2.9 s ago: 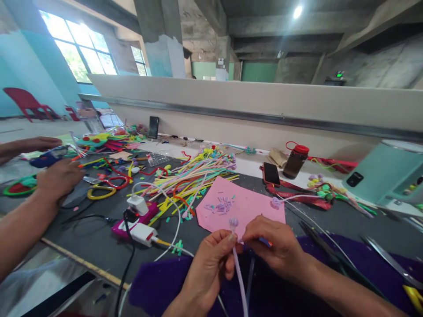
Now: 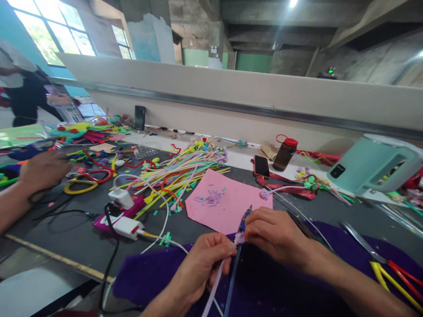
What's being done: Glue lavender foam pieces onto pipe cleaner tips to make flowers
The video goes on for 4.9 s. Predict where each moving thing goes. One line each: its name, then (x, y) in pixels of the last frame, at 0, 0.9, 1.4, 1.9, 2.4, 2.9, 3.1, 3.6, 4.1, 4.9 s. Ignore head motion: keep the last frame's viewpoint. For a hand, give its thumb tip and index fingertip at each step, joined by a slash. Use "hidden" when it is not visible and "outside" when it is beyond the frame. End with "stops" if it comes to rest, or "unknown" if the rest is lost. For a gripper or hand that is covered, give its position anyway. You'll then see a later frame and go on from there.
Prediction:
lavender pipe cleaner with flower head: (219, 275) (215, 274) (203, 270) (202, 275) (200, 270) (185, 258) (183, 257) (185, 258) (197, 255) (216, 264)
small lavender petal piece: hidden hidden hidden hidden hidden hidden hidden (209, 199) (216, 210) (220, 236)
left hand: (236, 245)/(232, 257) (231, 246)/(228, 257) (219, 244)/(221, 250) (219, 245)/(221, 251) (215, 239)/(216, 247) (193, 231)/(194, 238) (191, 231)/(192, 238) (194, 230)/(194, 237) (202, 224)/(201, 236) (218, 231)/(218, 244)
right hand: (250, 237)/(248, 242) (249, 235)/(244, 235) (244, 227)/(233, 222) (233, 238)/(220, 235) (235, 218)/(224, 205) (214, 195)/(211, 197) (208, 200)/(207, 199) (216, 197)/(212, 197) (223, 207)/(222, 211) (222, 237)/(222, 241)

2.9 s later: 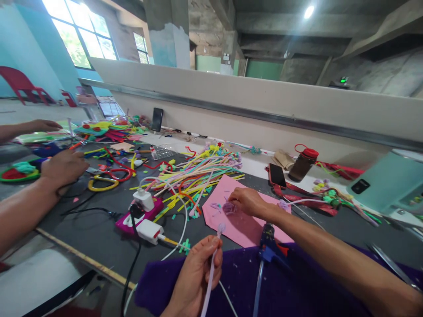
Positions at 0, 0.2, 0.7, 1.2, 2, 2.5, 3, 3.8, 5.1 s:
lavender pipe cleaner with flower head: (212, 269) (210, 267) (212, 269) (226, 267) (246, 279) (246, 279) (247, 281) (262, 254) (262, 259)
small lavender petal piece: hidden hidden (228, 206) (238, 218) (249, 249) (251, 252) (253, 256) (267, 259) (268, 265)
left hand: (219, 240)/(220, 247) (217, 239)/(218, 247) (219, 239)/(220, 247) (228, 234)/(228, 246) (246, 243)/(246, 258) (248, 247)/(247, 258) (250, 247)/(249, 263) (255, 263)/(256, 275) (254, 266)/(258, 278)
right hand: (233, 202)/(229, 203) (227, 207)/(225, 205) (236, 204)/(231, 204) (246, 216)/(245, 220) (252, 251)/(252, 255) (256, 251)/(256, 256) (259, 259)/(257, 260) (272, 248)/(274, 256) (267, 253)/(268, 259)

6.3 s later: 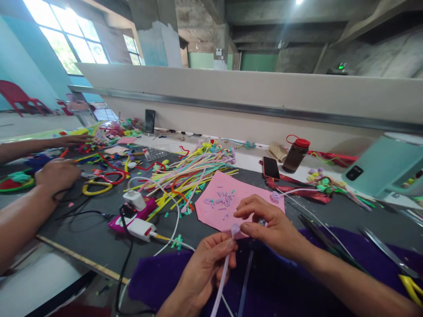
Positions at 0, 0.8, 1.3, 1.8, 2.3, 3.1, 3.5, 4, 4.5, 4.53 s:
lavender pipe cleaner with flower head: (225, 271) (220, 275) (217, 269) (215, 282) (214, 282) (219, 276) (225, 264) (258, 260) (250, 248) (250, 249)
left hand: (234, 241)/(233, 250) (232, 244)/(233, 251) (226, 241)/(230, 248) (232, 255)/(234, 269) (232, 252)/(234, 266) (229, 245)/(232, 251) (222, 231)/(223, 227) (206, 232)/(212, 212) (222, 252)/(224, 228) (223, 252)/(225, 229)
right hand: (243, 229)/(236, 221) (234, 229)/(229, 233) (245, 221)/(238, 220) (238, 269)/(224, 233) (238, 248)/(228, 237) (237, 223)/(229, 219) (221, 248)/(227, 254) (238, 236)/(244, 248) (242, 248)/(237, 255) (242, 249)/(236, 256)

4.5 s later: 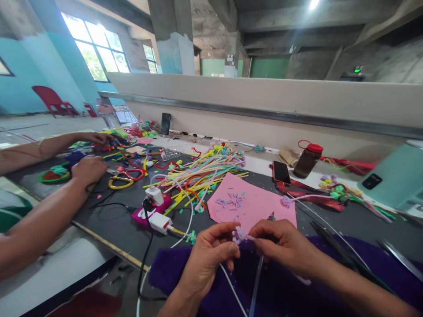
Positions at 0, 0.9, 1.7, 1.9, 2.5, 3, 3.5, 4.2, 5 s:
lavender pipe cleaner with flower head: (264, 245) (244, 239) (245, 241) (270, 249) (266, 249) (259, 247) (251, 257) (216, 258) (237, 257)
blue hot glue gun: (272, 219) (272, 219) (272, 219) (272, 219) (272, 219) (272, 219) (272, 219) (272, 219) (298, 236)
left hand: (239, 245)/(239, 225) (244, 247)/(243, 234) (244, 247)/(244, 235) (239, 240)/(241, 224) (247, 237)/(246, 229) (241, 227)/(240, 227) (235, 225)/(232, 225) (223, 220)/(221, 228) (236, 225)/(237, 234)
right hand: (256, 245)/(250, 251) (249, 244)/(254, 261) (250, 246)/(254, 263) (253, 235)/(252, 252) (252, 227)/(251, 242) (244, 226)/(234, 224) (240, 236)/(235, 232) (287, 243)/(286, 234) (304, 255)/(286, 261)

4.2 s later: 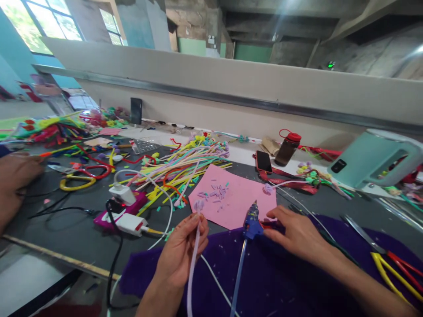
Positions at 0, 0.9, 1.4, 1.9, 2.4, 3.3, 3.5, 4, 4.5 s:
lavender pipe cleaner with flower head: (194, 259) (218, 253) (228, 257) (231, 256) (231, 257) (226, 254) (216, 252) (198, 251) (198, 251)
blue hot glue gun: (253, 226) (277, 224) (274, 233) (270, 243) (268, 243) (277, 246) (269, 225) (252, 221) (251, 222)
left hand: (202, 217)/(200, 226) (217, 220)/(218, 229) (225, 227)/(225, 232) (228, 227)/(229, 232) (228, 228)/(229, 234) (222, 223)/(223, 231) (210, 217)/(210, 220) (203, 220)/(201, 225) (201, 223)/(201, 227)
right hand: (267, 230)/(266, 221) (283, 242)/(266, 248) unknown

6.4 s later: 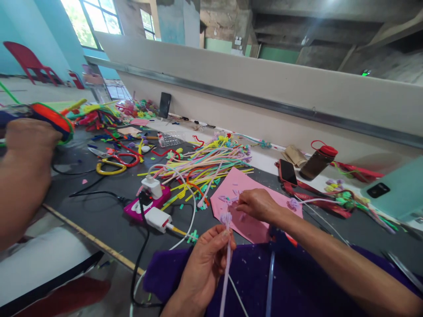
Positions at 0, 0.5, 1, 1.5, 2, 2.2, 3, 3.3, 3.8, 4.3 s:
lavender pipe cleaner with flower head: (227, 263) (227, 264) (227, 264) (231, 264) (248, 266) (253, 267) (256, 272) (259, 275) (258, 275) (251, 274)
small lavender petal piece: hidden hidden hidden (242, 204) (265, 223) (268, 228) (263, 238) (259, 240) (256, 236) (257, 235)
left hand: (230, 232)/(230, 238) (230, 232)/(230, 240) (231, 231)/(230, 241) (232, 231)/(233, 241) (251, 228)/(249, 236) (256, 230)/(255, 237) (254, 233)/(257, 231) (257, 236)/(254, 233) (252, 235)/(251, 230) (253, 235)/(251, 236)
right hand: (238, 206)/(241, 208) (236, 208)/(235, 207) (238, 208)/(237, 207) (248, 204)/(242, 202) (267, 225)/(263, 227) (270, 232)/(269, 235) (272, 243)/(274, 245) (267, 246)/(269, 253) (266, 239)/(266, 242) (263, 236)/(263, 240)

